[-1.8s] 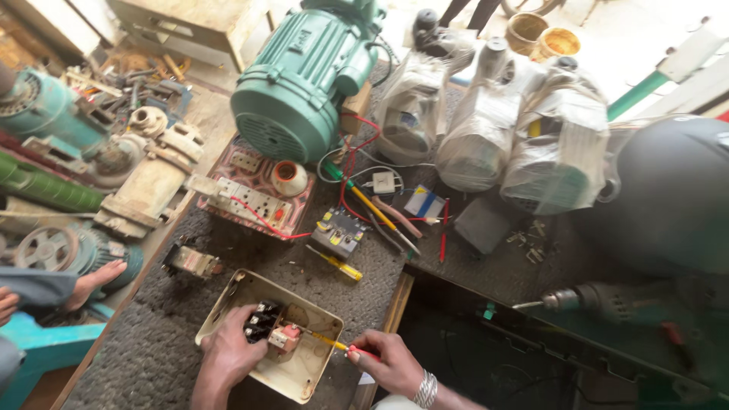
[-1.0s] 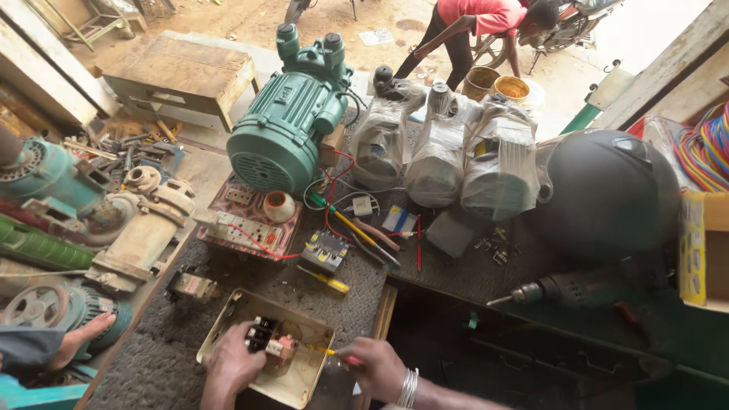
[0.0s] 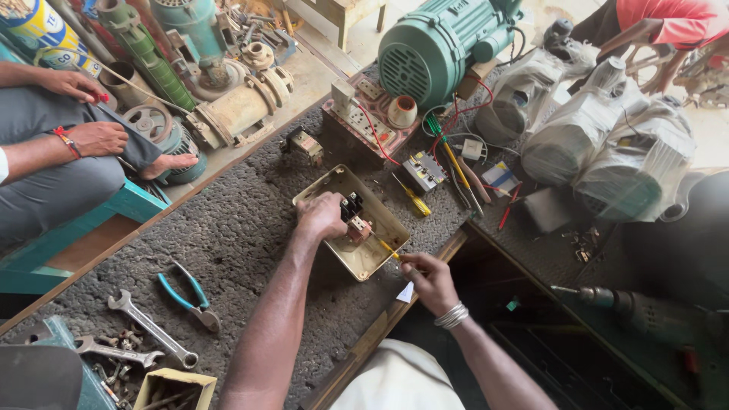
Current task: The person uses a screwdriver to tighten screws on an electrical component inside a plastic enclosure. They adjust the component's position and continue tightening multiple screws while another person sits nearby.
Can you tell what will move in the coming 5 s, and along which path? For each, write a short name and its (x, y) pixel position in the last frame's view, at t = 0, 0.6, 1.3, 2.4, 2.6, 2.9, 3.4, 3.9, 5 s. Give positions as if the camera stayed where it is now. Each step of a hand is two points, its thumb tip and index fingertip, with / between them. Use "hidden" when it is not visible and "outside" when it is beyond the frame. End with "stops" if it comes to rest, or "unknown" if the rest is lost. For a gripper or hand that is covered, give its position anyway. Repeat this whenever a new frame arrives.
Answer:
red-handled screwdriver with yellow shaft: (400, 259) (468, 271) (388, 201) stops
contactor part with metal core: (304, 146) (304, 146) (304, 146) (318, 128) (367, 176) (371, 220) (357, 222) (363, 227) (353, 230)
left hand: (344, 227)/(345, 199) (356, 228)/(339, 187) (348, 289)/(319, 281) (345, 247)/(299, 236) (343, 263)/(309, 249) (352, 266)/(319, 252) (348, 268)/(321, 255) (346, 271)/(322, 260) (246, 286)/(187, 311)
right hand: (400, 255)/(395, 245) (468, 276)/(463, 265) (390, 187)/(378, 173) (315, 144)/(310, 108) (369, 183)/(367, 161) (377, 234)/(370, 200) (361, 237)/(354, 202) (367, 244)/(364, 207) (353, 255)/(343, 245)

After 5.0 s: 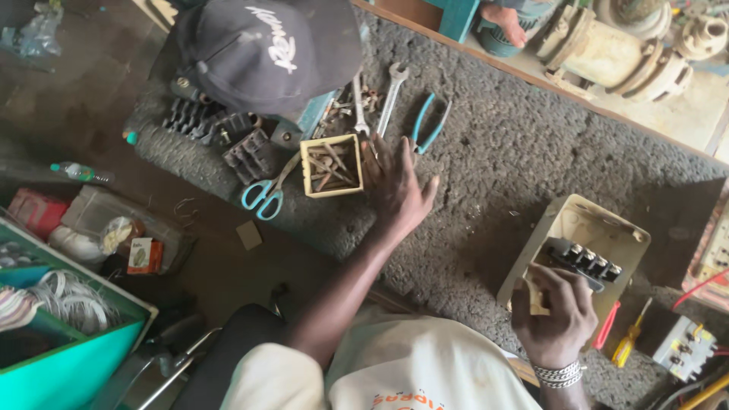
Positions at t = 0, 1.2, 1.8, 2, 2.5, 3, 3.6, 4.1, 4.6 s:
contactor part with metal core: (564, 279) (574, 290) stops
small yellow box of bits: (331, 166) (339, 178) (344, 189) (340, 172) (323, 146) stops
left hand: (441, 175)/(404, 134) (349, 217)/(344, 139) (340, 226)/(358, 154) (329, 208)/(353, 135) (390, 321)/(465, 310) (478, 344)/(551, 343) (486, 328)/(540, 342) unknown
right hand: (525, 282)/(535, 269) (490, 296)/(487, 285) (445, 291)/(446, 279) (446, 307)/(447, 296) (437, 313)/(444, 304) (501, 352)/(510, 350) (504, 395)/(509, 388) outside outside

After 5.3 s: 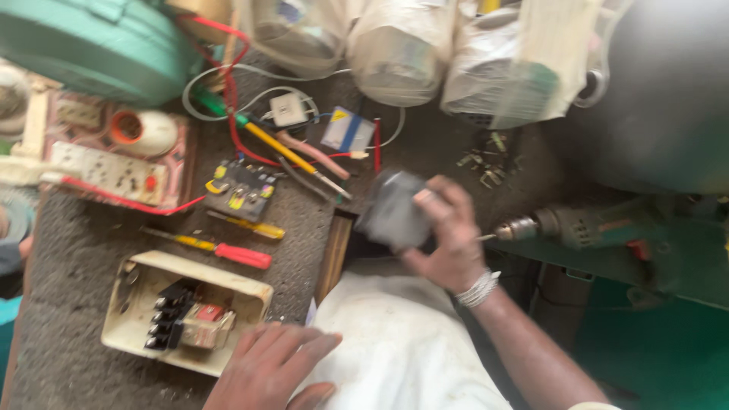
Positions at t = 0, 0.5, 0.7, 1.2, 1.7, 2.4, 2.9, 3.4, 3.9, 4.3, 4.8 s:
dark grey square pad: (395, 211) (443, 159) (451, 159) (451, 159) (451, 159) (451, 159) (451, 159) (451, 159) (451, 159) hidden hidden
black relay with yellow labels: (241, 189) (241, 189) (246, 185) (168, 232) (104, 270) (169, 269) (213, 259) (297, 130) (275, 148) stops
small white and blue box: (347, 132) (347, 132) (347, 132) (364, 103) (371, 116) (313, 187) (333, 129) (345, 130) (342, 132) (269, 247) hidden
green-handled screwdriver with yellow shaft: (268, 140) (268, 140) (268, 140) (282, 134) (259, 161) (259, 169) stops
pink-handled pliers: (309, 162) (309, 162) (309, 162) (308, 133) (294, 162) (274, 209) stops
left hand: (327, 388)/(328, 339) (304, 337)/(290, 287) (288, 236)/(245, 184) (225, 256)/(118, 213) (156, 288)/(42, 264) (220, 294)/(113, 247) (263, 281)/(172, 231) (324, 160)/(285, 104) (222, 331)/(161, 345) (279, 360)/(237, 359) outside
right hand: (403, 246)/(423, 195) (428, 194)/(434, 157) (342, 204)/(332, 153) (346, 164)/(334, 121) (304, 217)/(298, 165) (336, 204)/(300, 168) (331, 156)/(340, 96) (362, 142)/(365, 100) (354, 130)/(353, 100) (248, 316)/(228, 320) outside/(127, 409)

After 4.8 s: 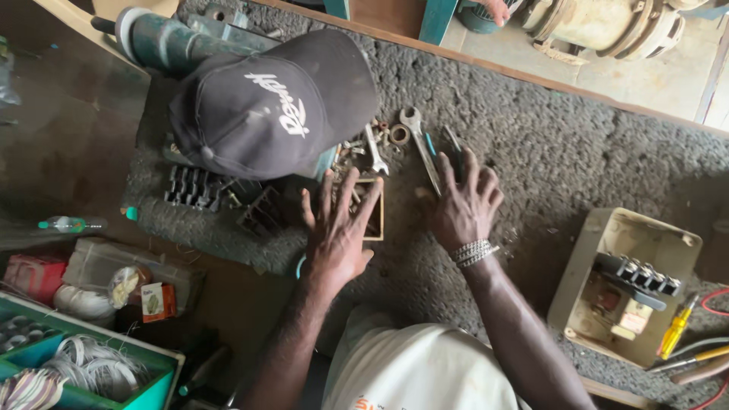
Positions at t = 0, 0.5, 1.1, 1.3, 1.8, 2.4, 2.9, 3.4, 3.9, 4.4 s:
small yellow box of bits: (360, 210) (367, 243) (359, 241) (359, 241) (359, 241) (358, 241) (326, 266) (337, 282) (347, 264) (359, 229)
short open-ended steel wrench: (374, 148) (374, 148) (396, 140) (396, 143) (352, 162) stops
left hand: (372, 253)/(378, 180) (370, 276)/(391, 222) (352, 295)/(321, 228) (344, 293)/(312, 239) (325, 268)/(315, 229) (363, 281)/(368, 207) (330, 305)/(335, 237) (337, 315)/(349, 251) (336, 300)/(352, 238) (360, 260)/(359, 199)
right hand: (426, 193)/(446, 157) (410, 190)/(406, 151) (430, 174)/(423, 167) (419, 178)/(412, 173) (406, 185)/(402, 156) (424, 183)/(417, 173) (416, 172)/(411, 151) (415, 151)/(412, 148) (400, 159)/(395, 144) (492, 251)/(486, 236)

